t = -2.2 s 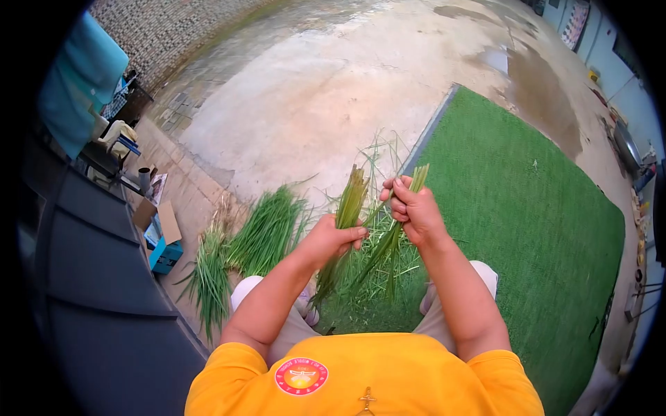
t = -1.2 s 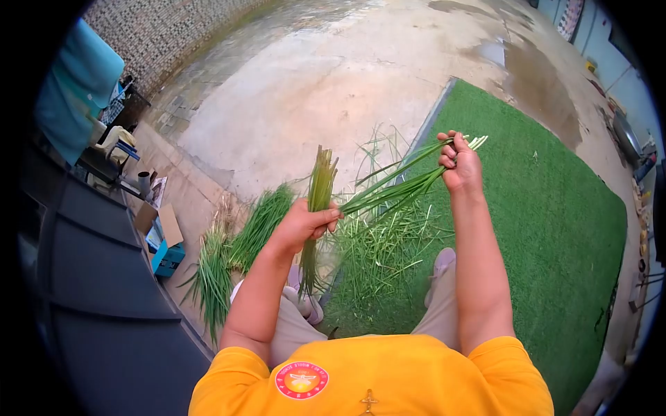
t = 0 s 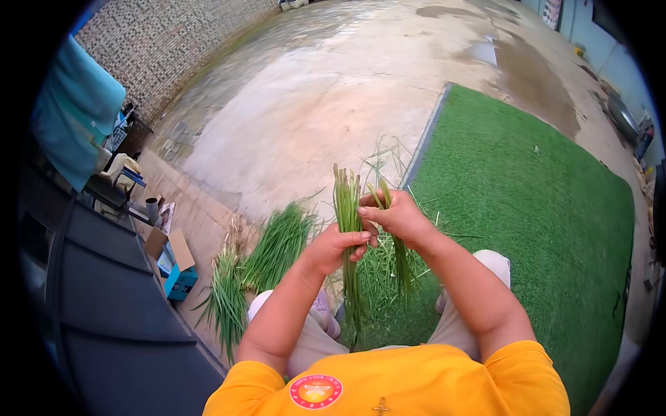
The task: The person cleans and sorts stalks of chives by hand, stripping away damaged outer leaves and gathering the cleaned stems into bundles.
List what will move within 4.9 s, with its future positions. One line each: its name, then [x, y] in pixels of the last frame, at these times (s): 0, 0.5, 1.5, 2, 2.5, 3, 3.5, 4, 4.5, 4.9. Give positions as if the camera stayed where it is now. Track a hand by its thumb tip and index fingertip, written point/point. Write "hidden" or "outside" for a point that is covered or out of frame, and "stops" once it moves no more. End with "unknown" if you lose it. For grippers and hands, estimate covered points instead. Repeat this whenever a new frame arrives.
bunch of chives with brownish stem ends: [349, 239] [322, 233] [324, 236] [318, 244] [309, 241] [318, 238] [300, 227] [317, 228] [322, 228] [283, 214]
bunch of chives with pale stem ends: [396, 237] [389, 231] [389, 234] [390, 240] [388, 232] [390, 233] [429, 207] [388, 230] [384, 230] [429, 207]
left hand: [366, 233]/[372, 231] [337, 219]/[338, 214] [345, 233]/[345, 231] [342, 237]/[342, 238] [328, 224]/[331, 233] [337, 241]/[334, 248] [319, 233]/[315, 240] [329, 234]/[325, 241] [337, 236]/[330, 243] [308, 213]/[302, 223]
right hand: [363, 206]/[365, 206] [362, 202]/[361, 204] [370, 187]/[360, 194] [358, 224]/[355, 222] [375, 193]/[377, 191] [356, 234]/[360, 232] [397, 189]/[396, 191] [372, 231]/[372, 232] [363, 225]/[365, 222] [397, 200]/[398, 200]

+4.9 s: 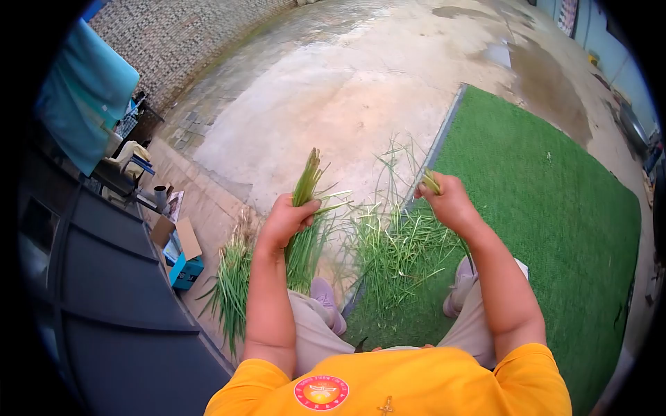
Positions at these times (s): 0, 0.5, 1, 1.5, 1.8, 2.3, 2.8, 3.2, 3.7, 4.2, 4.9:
bunch of chives with brownish stem ends: [300, 206] [332, 212] [336, 210] [286, 208] [323, 215] [343, 223] [279, 217] [295, 211] [354, 219] [349, 217] [296, 200]
bunch of chives with pale stem ends: [447, 206] [410, 229] [397, 229] [430, 211] [418, 227] [412, 213] [456, 188] [461, 190] [437, 208] [444, 206] [446, 201]
left hand: [325, 206]/[320, 215] [347, 214]/[341, 223] [354, 213]/[347, 221] [305, 193]/[300, 199] [341, 199]/[340, 205] [365, 212]/[368, 216] [282, 189]/[287, 190] [298, 181]/[299, 181] [379, 211]/[381, 203] [375, 217]/[376, 212] [312, 183]/[313, 177]
right hand: [416, 197]/[418, 197] [402, 225]/[397, 220] [384, 226]/[386, 222] [414, 207]/[418, 204] [389, 207]/[392, 200] [433, 155]/[423, 161] [513, 145]/[504, 143] [517, 148]/[508, 145] [492, 149]/[483, 149] [493, 149]/[485, 149] [499, 147]/[493, 148]

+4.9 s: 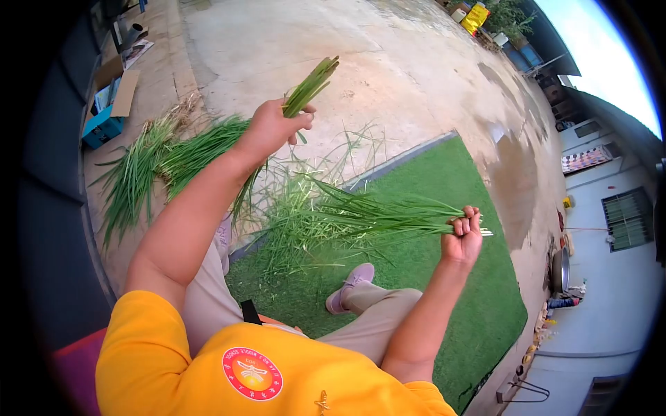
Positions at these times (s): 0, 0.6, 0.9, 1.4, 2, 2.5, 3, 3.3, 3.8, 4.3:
bunch of chives with brownish stem ends: [279, 123] [285, 149] [311, 188] [306, 163] [324, 171] [328, 177] [300, 140] [323, 171] [328, 176] [311, 168]
bunch of chives with pale stem ends: [406, 219] [415, 209] [361, 227] [360, 238] [366, 242] [375, 243] [381, 243] [374, 242] [351, 247] [342, 241]
left hand: [310, 118]/[313, 113] [309, 140]/[306, 163] [319, 197]/[308, 222] [312, 143]/[310, 173] [351, 177]/[344, 175] [348, 199]/[347, 192] [332, 142]/[329, 143] [349, 182]/[343, 182] [357, 184]/[353, 181] [341, 165]/[343, 164]
right hand: [480, 213]/[476, 210] [456, 186]/[442, 184] [385, 174]/[369, 177] [340, 208]/[336, 201] [348, 210]/[348, 208] [362, 207]/[361, 209] [372, 205]/[370, 207] [363, 206]/[362, 208] [357, 199]/[351, 203] [355, 195]/[349, 192]

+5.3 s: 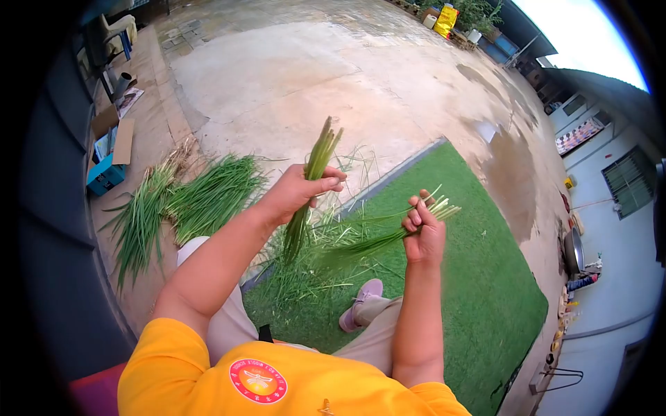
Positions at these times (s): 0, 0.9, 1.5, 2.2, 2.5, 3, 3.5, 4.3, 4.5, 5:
bunch of chives with brownish stem ends: [307, 189] [305, 222] [320, 228] [256, 169] [294, 183] [328, 207] [322, 213] [318, 214] [323, 220] [312, 217]
bunch of chives with pale stem ends: [393, 236] [398, 227] [383, 236] [414, 237] [406, 235] [371, 232] [379, 241] [382, 241] [375, 240] [366, 245]
left hand: [335, 180]/[339, 176] [327, 229]/[331, 231] [342, 227]/[351, 226] [282, 145]/[288, 143] [320, 175]/[323, 170] [349, 224]/[347, 214] [349, 220]/[347, 222] [347, 230]/[343, 226] [341, 240]/[337, 235] [337, 224]/[333, 228]
right hand: [424, 201]/[424, 193] [447, 196]/[440, 193] [390, 192]/[383, 191] [448, 200]/[442, 198] [430, 196]/[426, 195] [376, 187]/[377, 192] [377, 197]/[380, 204] [379, 195]/[383, 201] [374, 195]/[377, 199] [350, 216]/[352, 209]

